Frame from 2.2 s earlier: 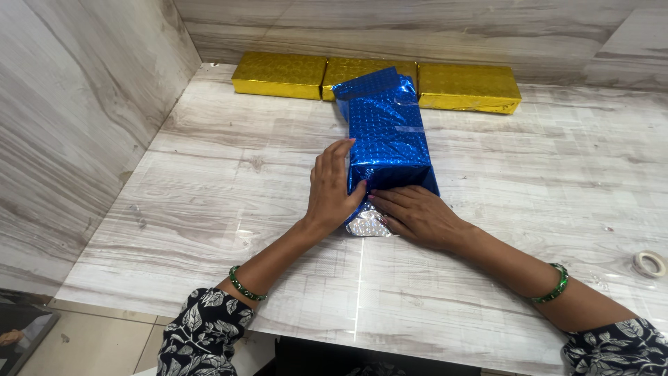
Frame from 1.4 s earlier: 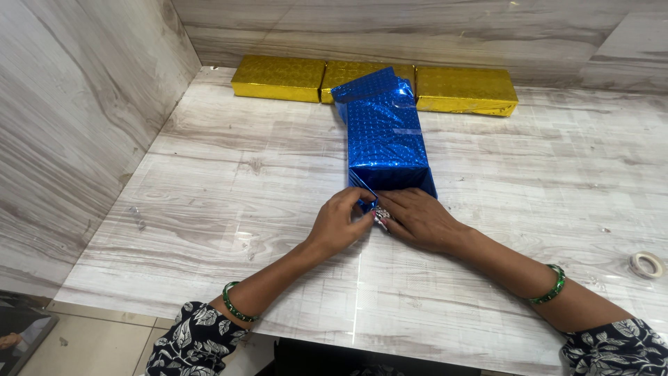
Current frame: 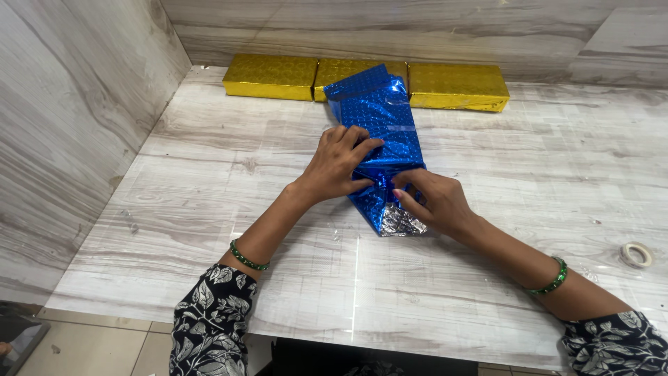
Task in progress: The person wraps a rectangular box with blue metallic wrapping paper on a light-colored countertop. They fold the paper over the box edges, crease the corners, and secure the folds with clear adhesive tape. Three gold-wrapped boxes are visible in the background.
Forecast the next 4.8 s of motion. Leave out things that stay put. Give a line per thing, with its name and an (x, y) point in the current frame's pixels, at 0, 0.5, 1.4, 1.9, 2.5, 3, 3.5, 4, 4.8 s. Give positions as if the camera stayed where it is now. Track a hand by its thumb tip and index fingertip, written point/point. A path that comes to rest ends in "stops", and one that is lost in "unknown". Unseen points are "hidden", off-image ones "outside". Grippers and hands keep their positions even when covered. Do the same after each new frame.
left hand: (370, 186)/(381, 141) (373, 188)/(381, 145) (378, 189)/(382, 146) (375, 178)/(412, 174) stops
right hand: (394, 193)/(396, 183) (385, 195)/(393, 189) (415, 199)/(423, 199) (419, 195)/(441, 194) (438, 240)/(466, 231) (434, 228)/(447, 232) (429, 212)/(444, 204) (405, 216)/(405, 201) (410, 208)/(414, 211)

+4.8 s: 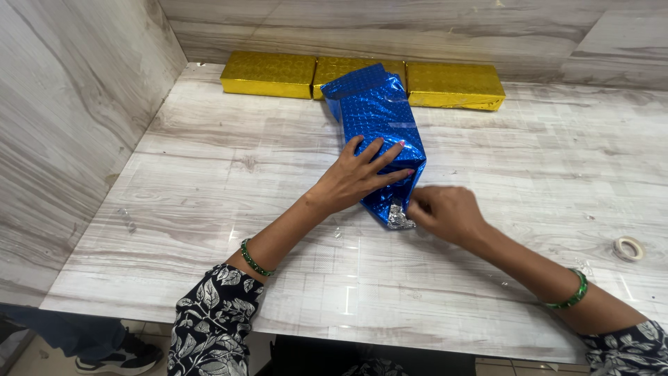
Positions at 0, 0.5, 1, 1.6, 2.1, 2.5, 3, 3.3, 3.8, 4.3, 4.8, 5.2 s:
left hand: (378, 186)/(411, 173) (379, 183)/(412, 172) (387, 181)/(417, 172) (383, 181)/(411, 164) (386, 182)/(400, 171) (370, 196)/(397, 173) (368, 198)/(390, 184) (365, 190)/(394, 166) (381, 181)/(397, 157) (386, 172)/(406, 165) (391, 178)/(414, 161) (399, 179)/(418, 156)
right hand: (411, 206)/(414, 210) (430, 184)/(420, 175) (417, 211)/(396, 188) (424, 208)/(428, 189) (415, 224)/(420, 217) (410, 229)/(402, 206) (409, 248)/(397, 238) (396, 218)/(390, 192) (390, 222)/(392, 202) (420, 187)/(435, 183) (407, 197)/(415, 191) (393, 212)/(396, 185)

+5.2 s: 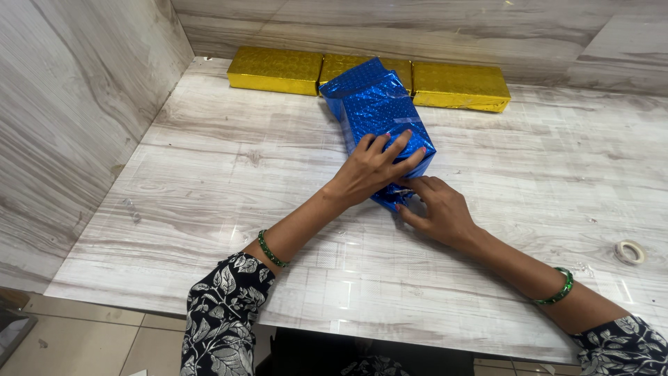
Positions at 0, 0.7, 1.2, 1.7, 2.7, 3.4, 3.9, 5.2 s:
left hand: (405, 177)/(425, 154) (397, 180)/(413, 172) (396, 176)/(411, 171) (399, 176)/(416, 163) (380, 175)/(409, 153) (394, 175)/(409, 149) (392, 175)/(409, 150) (396, 158)/(401, 133)
right hand: (399, 209)/(402, 182) (415, 221)/(413, 210) (413, 243)/(435, 240) (404, 225)/(398, 191) (393, 232)/(383, 203) (393, 232)/(380, 199) (409, 214)/(401, 204) (408, 150)/(414, 140)

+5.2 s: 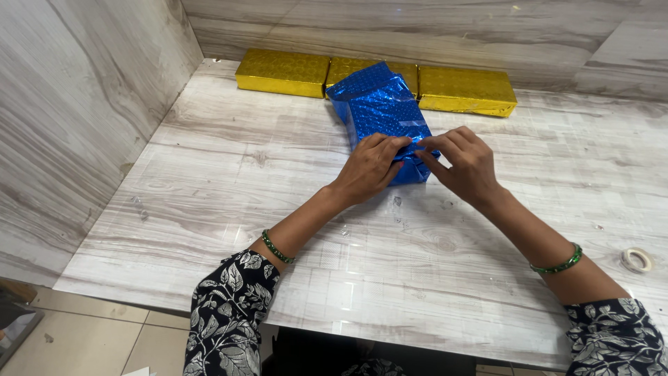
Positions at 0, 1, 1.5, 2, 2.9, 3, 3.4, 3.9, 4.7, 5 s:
strip of clear adhesive tape: hidden hidden hidden hidden outside outside (516, 4) (470, 76) (411, 143) (410, 143)
left hand: (403, 163)/(408, 139) (404, 165)/(406, 153) (404, 169)/(409, 162) (405, 169)/(407, 157) stops
right hand: (416, 155)/(421, 146) (411, 157)/(411, 150) (413, 155)/(414, 149) (409, 152)/(411, 146) (521, 21)/outside (518, 16)/outside (523, 2)/outside (485, 72)/(480, 72) (418, 151)/(426, 140) (417, 151)/(425, 139)

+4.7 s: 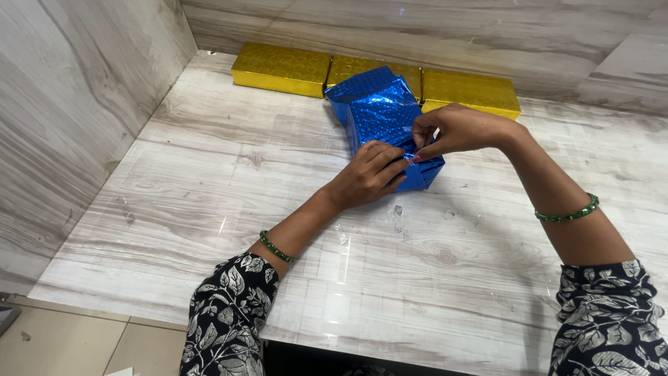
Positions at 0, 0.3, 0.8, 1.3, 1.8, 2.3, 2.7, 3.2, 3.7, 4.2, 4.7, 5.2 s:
strip of clear adhesive tape: (398, 210) (398, 210) (398, 210) (398, 210) (398, 210) (398, 210) (398, 210) (398, 210) (398, 210) (397, 213) (406, 204) (412, 186)
left hand: (405, 180)/(409, 164) (405, 179)/(408, 164) (403, 178)/(413, 168) (403, 179)/(413, 167) (404, 180)/(411, 167) (404, 180)/(407, 165) (404, 182)/(409, 156) (397, 195)/(394, 152) (397, 193)/(396, 158) (395, 190)/(394, 156) (398, 200)/(395, 156) (423, 220)/(410, 178)
right hand: (418, 162)/(426, 152) (417, 162)/(425, 151) (413, 152)/(421, 150) (415, 150)/(427, 119) (415, 148)/(431, 125) (415, 172)/(423, 154) (418, 175)/(423, 148) (436, 138)/(435, 129) (457, 164)/(455, 159) (399, 218)/(402, 212) (409, 205)/(410, 200) (416, 189)/(425, 184)

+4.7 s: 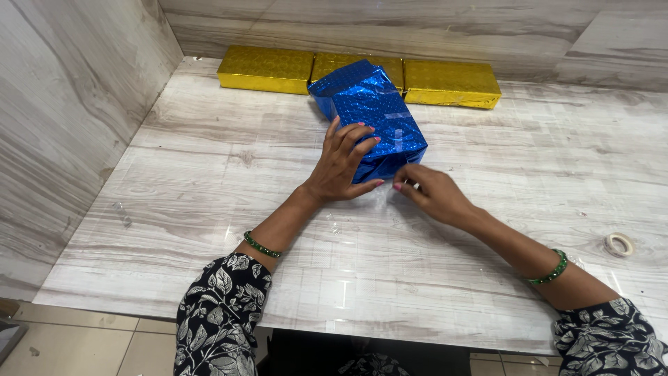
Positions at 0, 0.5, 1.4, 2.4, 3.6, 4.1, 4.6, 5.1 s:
strip of clear adhesive tape: (394, 188) (398, 170) (388, 160) (383, 154) (385, 153) (384, 154) (382, 155) (379, 165)
left hand: (385, 184)/(378, 141) (409, 201)/(393, 161) (382, 153)/(380, 150) (374, 149)/(360, 132) (379, 151)/(362, 136) (378, 140)/(361, 134) (349, 119)/(337, 119) (341, 130)/(344, 114)
right hand: (396, 188)/(397, 184) (402, 171)/(410, 167) (396, 169)/(393, 169) (394, 164)/(405, 177) (395, 162)/(402, 176) (401, 161)/(406, 178) (433, 125)/(410, 129) (424, 134)/(421, 113)

